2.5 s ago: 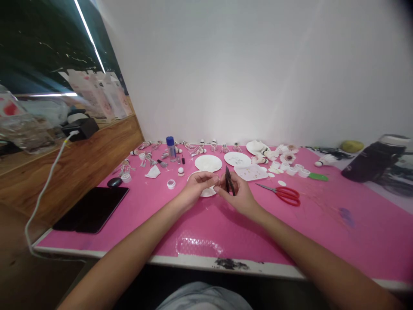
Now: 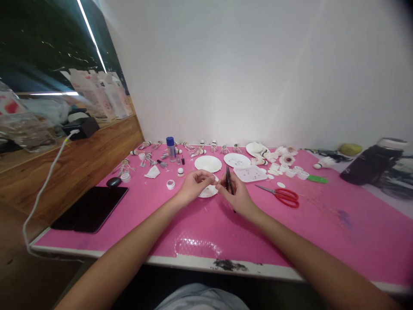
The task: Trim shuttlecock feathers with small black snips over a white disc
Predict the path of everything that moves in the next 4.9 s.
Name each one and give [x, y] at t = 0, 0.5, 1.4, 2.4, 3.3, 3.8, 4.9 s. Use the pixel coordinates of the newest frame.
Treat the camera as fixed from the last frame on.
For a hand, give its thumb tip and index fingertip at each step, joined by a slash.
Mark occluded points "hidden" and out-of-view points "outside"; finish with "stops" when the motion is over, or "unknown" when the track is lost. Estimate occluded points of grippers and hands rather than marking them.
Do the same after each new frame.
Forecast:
small black snips: [228, 181] [232, 178] [228, 180] [227, 179] [220, 188] [224, 182] [226, 178]
tiny white feather piece: [216, 181] [215, 178] [212, 176] [213, 179] [201, 169] [215, 178] [212, 172]
left hand: [216, 178]/[214, 178] [217, 180]/[214, 176] [210, 177]/[213, 178] [205, 183]/[214, 181] [196, 172]/[202, 170] [213, 181]/[216, 179] [211, 174]/[207, 166]
right hand: [216, 183]/[222, 182] [223, 179]/[227, 176] [223, 184]/[223, 176] [225, 186]/[223, 176] [222, 196]/[221, 192] [223, 189]/[222, 181] [226, 184]/[220, 175]

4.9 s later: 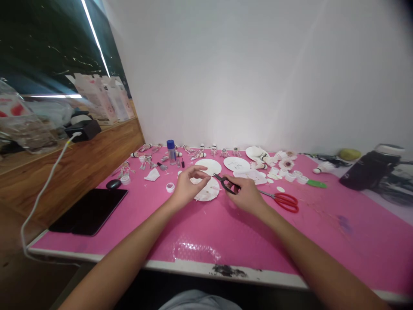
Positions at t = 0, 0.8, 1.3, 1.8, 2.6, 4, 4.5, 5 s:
left hand: [211, 177]/[207, 170] [211, 179]/[206, 170] [210, 179]/[206, 171] [211, 179]/[207, 171] [212, 179]/[209, 173] [211, 179]/[212, 180] stops
right hand: [225, 187]/[220, 178] [224, 190]/[218, 183] [223, 190]/[218, 183] [223, 190]/[218, 184] [221, 188]/[217, 183] [219, 188]/[215, 185] [217, 189]/[214, 185] [214, 190]/[214, 194]

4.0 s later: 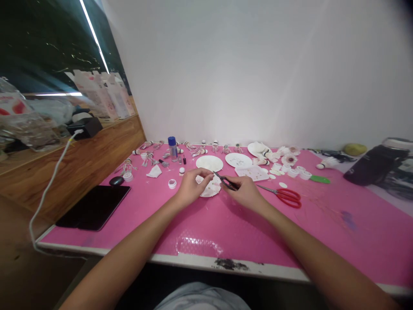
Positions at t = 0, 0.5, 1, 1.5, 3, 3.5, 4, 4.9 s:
right hand: [222, 185]/[217, 181] [219, 185]/[216, 181] [216, 187]/[216, 190] [217, 188]/[214, 193] [227, 183]/[223, 171] [226, 185]/[223, 173] [229, 183]/[224, 171] [227, 186]/[223, 178]

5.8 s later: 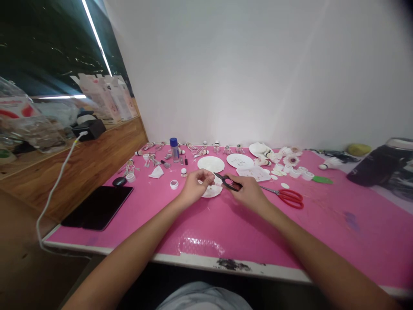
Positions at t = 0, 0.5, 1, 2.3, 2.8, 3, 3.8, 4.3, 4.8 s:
small black snips: [226, 181] [230, 178] [228, 181] [228, 182] [225, 181] [224, 182] [236, 175] stops
tiny white feather piece: [214, 176] [215, 173] [216, 174] [217, 174] [215, 174] [214, 175] [217, 178] [222, 182] hidden
left hand: [215, 175]/[213, 179] [216, 174]/[214, 176] [216, 176]/[216, 178] [215, 175]/[216, 178] [213, 173]/[214, 177] [212, 173]/[213, 178] [217, 175]/[215, 180] [223, 181]/[222, 186] unknown
right hand: [224, 184]/[223, 183] [224, 182]/[222, 175] [223, 185]/[219, 179] [220, 184]/[217, 184] [220, 185]/[216, 190] [220, 186]/[216, 193] [221, 183]/[230, 181] [221, 187]/[231, 183] [222, 182]/[233, 180]

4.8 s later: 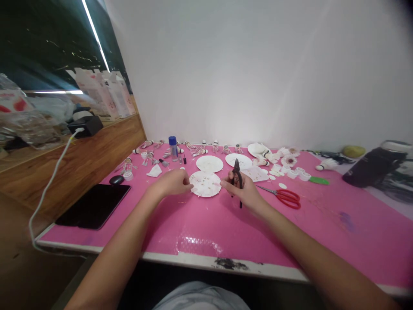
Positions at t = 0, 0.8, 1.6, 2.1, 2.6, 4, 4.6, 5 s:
small black snips: [237, 173] [233, 173] [230, 177] [226, 182] [222, 183] [221, 183] [217, 183] [212, 184]
right hand: [221, 182]/[232, 180] [221, 183]/[228, 180] [217, 186]/[225, 184] [218, 188]/[221, 186] [222, 191]/[219, 183] [226, 192]/[218, 182] [227, 184]/[221, 178] [220, 179]/[218, 182]

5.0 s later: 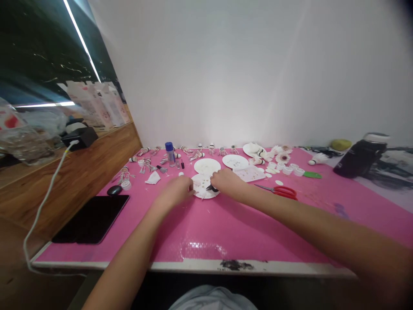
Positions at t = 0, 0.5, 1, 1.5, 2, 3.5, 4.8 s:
small black snips: [212, 187] [210, 188] [222, 169] [234, 167] [234, 173] [233, 175] [231, 179]
left hand: [192, 191]/[190, 194] [191, 185]/[189, 189] [194, 168]/[192, 174] [202, 167]/[200, 174] [211, 174]/[211, 182] [210, 175]/[210, 181] [214, 178]/[214, 182]
right hand: [219, 181]/[217, 184] [217, 184]/[215, 188] [234, 172]/[226, 169] [223, 170]/[231, 163] [224, 176]/[226, 175] [220, 179]/[226, 178] [219, 184]/[225, 179]

